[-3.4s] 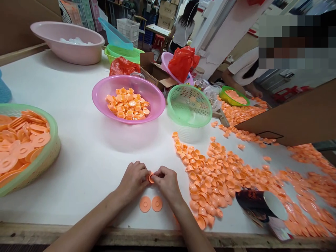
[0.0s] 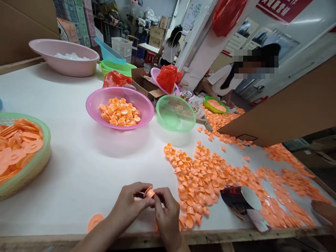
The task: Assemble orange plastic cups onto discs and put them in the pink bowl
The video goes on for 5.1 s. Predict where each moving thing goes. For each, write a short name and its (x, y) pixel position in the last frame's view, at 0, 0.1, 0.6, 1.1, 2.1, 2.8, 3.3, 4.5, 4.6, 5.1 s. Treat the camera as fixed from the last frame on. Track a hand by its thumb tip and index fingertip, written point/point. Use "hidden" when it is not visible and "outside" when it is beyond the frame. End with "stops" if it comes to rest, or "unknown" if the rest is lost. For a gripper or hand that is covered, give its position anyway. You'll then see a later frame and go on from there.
orange plastic disc: (149, 189) (148, 192) (149, 198) hidden hidden hidden hidden hidden hidden hidden
orange plastic disc: (136, 207) (136, 207) (136, 207) (136, 207) (134, 195) (134, 189) (132, 192) hidden hidden hidden
orange plastic disc: (96, 223) (96, 223) (96, 223) (96, 223) (96, 223) (96, 223) (96, 223) (102, 217) (103, 217) (129, 197)
orange plastic cup: (150, 194) (150, 198) (149, 204) hidden hidden hidden hidden hidden hidden hidden
orange plastic cup: hidden hidden hidden (166, 150) (136, 194) (135, 195) (133, 196) hidden hidden hidden
orange plastic cup: hidden hidden hidden hidden (160, 166) (160, 166) (160, 166) (158, 174) (155, 177) (132, 196)
left hand: (153, 198)/(153, 186) (154, 203)/(155, 191) (149, 208)/(153, 196) (126, 122)/(121, 119) (134, 196)/(138, 190) (132, 190)/(128, 198) (135, 197)/(137, 188) unknown
right hand: (155, 193)/(153, 196) (156, 198)/(153, 196) (152, 200)/(148, 196) (169, 148)/(167, 146) (140, 191)/(138, 195) (139, 190)/(139, 198) (140, 196)/(135, 198) (162, 172)/(159, 173) (158, 176)/(155, 177) (136, 193)/(136, 196)

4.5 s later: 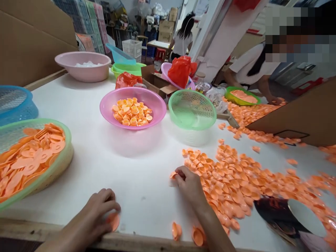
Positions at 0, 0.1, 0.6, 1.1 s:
orange plastic disc: (119, 213) (120, 213) (144, 197) (146, 194)
orange plastic cup: (173, 176) (170, 179) (146, 197) (144, 192)
right hand: (178, 174)/(174, 174) (173, 178)/(170, 179) (150, 194)/(150, 198) (148, 193)/(148, 199)

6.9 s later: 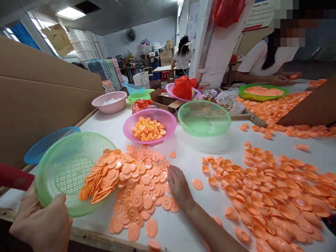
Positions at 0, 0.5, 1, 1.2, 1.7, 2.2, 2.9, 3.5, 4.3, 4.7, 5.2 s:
heap of orange discs: hidden (135, 186) (132, 179) stops
orange plastic cup: (231, 214) (231, 214) (231, 214) (213, 223) (195, 192) (185, 189) (184, 184) hidden hidden hidden hidden
orange plastic cup: hidden hidden hidden hidden hidden hidden hidden (198, 193) (202, 200) (194, 195) (194, 193)
orange plastic disc: hidden hidden hidden hidden (181, 196) (181, 196) (181, 196) (181, 196) (195, 191) (191, 185) (193, 182)
right hand: (169, 175)/(165, 166) (196, 159)/(190, 159) (212, 217)/(206, 211) (222, 224)/(212, 220) (198, 190)/(197, 194) (189, 187)/(190, 191) (194, 182)/(191, 188) (202, 191)/(202, 193) (204, 197)/(204, 201) (198, 196)/(200, 200) (196, 193)/(198, 200)

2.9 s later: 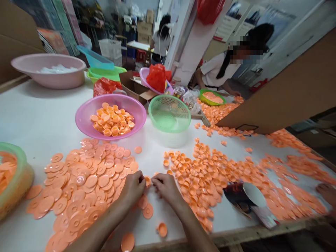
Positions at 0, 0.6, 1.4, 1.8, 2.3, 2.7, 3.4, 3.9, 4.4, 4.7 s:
orange plastic cup: hidden (159, 186) (161, 192) (155, 188) (155, 186) (136, 134) hidden hidden hidden hidden
orange plastic disc: (143, 202) (143, 202) (156, 191) (153, 186) (155, 183) (135, 136) hidden hidden hidden hidden
orange plastic disc: (148, 211) (148, 211) (148, 211) (148, 211) (148, 211) (148, 211) (150, 208) (150, 201) hidden hidden
orange plastic cup: hidden hidden hidden hidden hidden (169, 161) (152, 206) (151, 201) hidden hidden
orange plastic disc: hidden hidden hidden hidden hidden (126, 208) (126, 208) (126, 208) (126, 208) (131, 213)
left hand: (143, 178)/(143, 183) (138, 191)/(141, 193) (151, 192)/(151, 193) (152, 189)/(156, 189) (153, 189)/(153, 193) (134, 136)/(133, 134) (148, 205)/(148, 208) (149, 202)/(148, 207) (122, 129)/(121, 124) (127, 207)/(131, 206)
right hand: (156, 177)/(153, 182) (162, 184)/(162, 185) (163, 189)/(163, 192) (158, 188)/(159, 192) (157, 186)/(157, 192) (171, 162)/(168, 161) (153, 201)/(155, 204) (154, 201)/(152, 206) (166, 190)/(163, 183) (165, 194)/(162, 189)

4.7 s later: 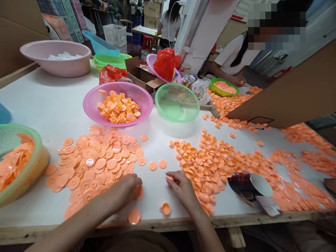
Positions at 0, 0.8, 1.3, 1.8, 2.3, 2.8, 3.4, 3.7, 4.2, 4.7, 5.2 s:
orange plastic cup: (165, 209) (165, 209) (165, 209) (165, 209) (165, 208) (158, 180) (150, 167) (149, 166) hidden hidden hidden
orange plastic cup: (170, 178) (164, 182) (160, 178) (159, 175) hidden hidden hidden hidden hidden hidden hidden
orange plastic disc: (139, 192) (161, 180) (158, 174) (158, 174) hidden hidden hidden hidden hidden hidden hidden
orange plastic disc: hidden hidden hidden hidden (144, 175) (148, 171) (147, 167) (148, 166) hidden hidden hidden
orange plastic cup: hidden hidden hidden hidden (172, 144) (172, 144) (172, 144) (172, 144) (170, 144) (151, 193) (150, 190)
left hand: (134, 188)/(137, 188) (160, 178)/(162, 185) (162, 178)/(159, 179) (159, 181)/(158, 183) (117, 102)/(117, 101) (144, 173)/(148, 173) (148, 169)/(150, 167) (148, 166)/(151, 164) (126, 117)/(124, 110) (144, 193)/(145, 197) (148, 191)/(150, 193)
right hand: (170, 179)/(166, 175) (167, 182)/(165, 185) (164, 179)/(163, 183) (162, 178)/(161, 180) (169, 205)/(163, 205) (161, 177)/(161, 180) (153, 169)/(152, 171) (151, 168)/(149, 172) (172, 141)/(172, 141) (154, 192)/(153, 195) (152, 191)/(151, 196)

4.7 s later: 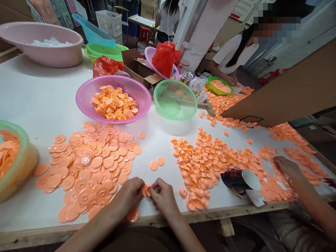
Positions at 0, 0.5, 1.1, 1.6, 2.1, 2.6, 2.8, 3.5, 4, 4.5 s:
orange plastic cup: (183, 193) (183, 193) (176, 187) (170, 183) (166, 186) (152, 196) (153, 192) hidden hidden hidden
orange plastic disc: hidden hidden hidden (144, 186) (152, 195) (150, 195) (152, 194) (131, 135) hidden hidden
orange plastic cup: hidden hidden hidden hidden hidden hidden hidden hidden (171, 189) (158, 184)
orange plastic disc: hidden hidden hidden hidden hidden hidden (139, 165) (139, 165) (139, 166) (153, 187)
left hand: (142, 191)/(142, 195) (146, 189)/(148, 191) (132, 134)/(131, 130) (143, 182)/(142, 162) (149, 193)/(151, 170) (151, 193)/(153, 183) (149, 190)/(148, 199) (127, 135)/(125, 142) (135, 176)/(140, 175) (145, 182)/(146, 185)
right hand: (151, 189)/(151, 193) (150, 189)/(149, 193) (178, 188)/(176, 181) (168, 183)/(166, 179) (169, 184)/(163, 181) (157, 193)/(156, 196) (157, 192)/(157, 196) (183, 184)/(179, 181) (174, 185)/(172, 189) (160, 180)/(160, 184)

